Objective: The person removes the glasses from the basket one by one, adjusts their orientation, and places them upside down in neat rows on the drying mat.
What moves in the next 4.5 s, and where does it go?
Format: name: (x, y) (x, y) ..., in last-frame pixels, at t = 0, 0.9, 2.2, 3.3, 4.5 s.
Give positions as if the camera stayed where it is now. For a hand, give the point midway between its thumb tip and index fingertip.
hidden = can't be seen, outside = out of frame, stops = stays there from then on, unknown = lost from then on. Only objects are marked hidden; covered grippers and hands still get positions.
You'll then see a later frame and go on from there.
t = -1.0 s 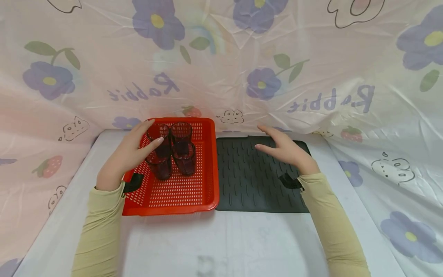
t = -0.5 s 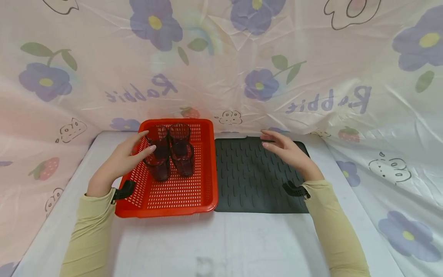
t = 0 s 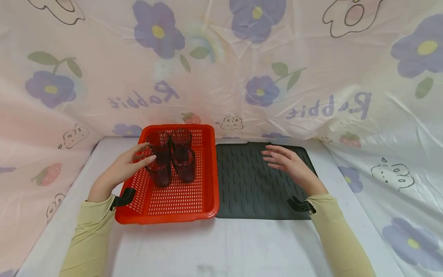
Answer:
dark translucent drinking glass: (161, 172) (161, 172) (157, 172) (146, 160) (179, 146)
left hand: (151, 150) (159, 157) (158, 164) (145, 156) (169, 144)
right hand: (271, 150) (272, 155) (269, 157) (263, 155) (248, 152)

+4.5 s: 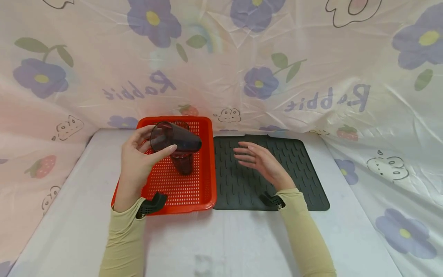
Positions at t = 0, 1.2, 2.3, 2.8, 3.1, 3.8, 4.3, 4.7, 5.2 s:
dark translucent drinking glass: (176, 138) (202, 140) (215, 146) (215, 146) (216, 147) (232, 148) (245, 150) (256, 149) (268, 148)
left hand: (166, 136) (186, 138) (198, 142) (199, 142) (201, 144) (197, 144) (177, 140) (165, 140) (157, 141)
right hand: (246, 145) (233, 144) (237, 137) (231, 142) (232, 142) (249, 140) (262, 141) (273, 142) (287, 140)

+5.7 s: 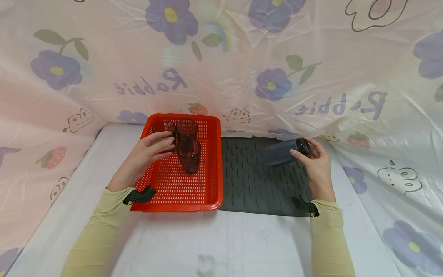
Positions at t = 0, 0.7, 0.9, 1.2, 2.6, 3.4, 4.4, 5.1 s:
dark translucent drinking glass: (286, 152) (299, 157) (302, 157) (306, 159) (315, 162) stops
left hand: (171, 136) (175, 137) (179, 138) (183, 140) (188, 143) (189, 147) stops
right hand: (301, 144) (310, 148) (314, 149) (319, 149) (328, 151) stops

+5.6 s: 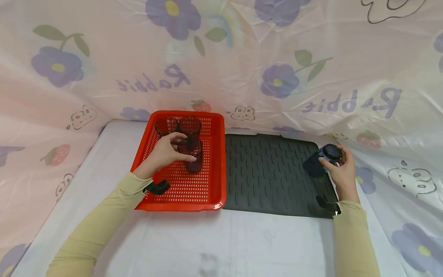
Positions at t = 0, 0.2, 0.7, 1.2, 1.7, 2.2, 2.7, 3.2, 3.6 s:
dark translucent drinking glass: (191, 155) (189, 155) (188, 155) (189, 150) (190, 141) (195, 134) (208, 130) (220, 129) (230, 133)
left hand: (192, 148) (191, 147) (189, 146) (188, 141) (187, 134) (189, 127) (199, 124) (207, 120) (218, 126)

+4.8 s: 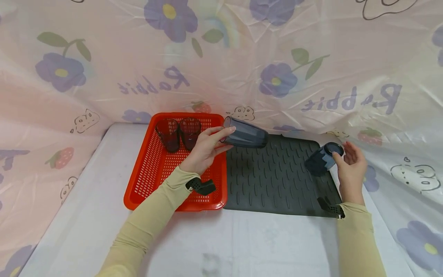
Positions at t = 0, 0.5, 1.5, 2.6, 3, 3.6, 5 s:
dark translucent drinking glass: (244, 133) (247, 133) (254, 136) (258, 140) (261, 143) (265, 143) (283, 152)
left hand: (229, 127) (233, 127) (240, 130) (247, 135) (245, 137) (245, 140) (201, 132)
right hand: (344, 146) (344, 137) (303, 137) (277, 139) (279, 140) (286, 138) (304, 144)

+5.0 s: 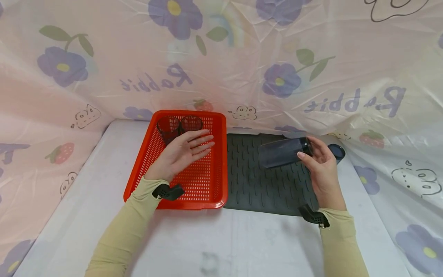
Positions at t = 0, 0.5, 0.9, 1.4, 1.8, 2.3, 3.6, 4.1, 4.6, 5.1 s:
dark translucent drinking glass: (284, 152) (294, 154) (300, 156) (303, 158) (306, 160) (306, 161) (302, 161) (301, 159) stops
left hand: (203, 130) (186, 129) (174, 126) (161, 127) (154, 126) (150, 124) (151, 118) (156, 116) (159, 115) (163, 117)
right hand: (306, 145) (315, 148) (320, 150) (322, 152) (322, 153) (321, 154) (316, 154) (314, 152) stops

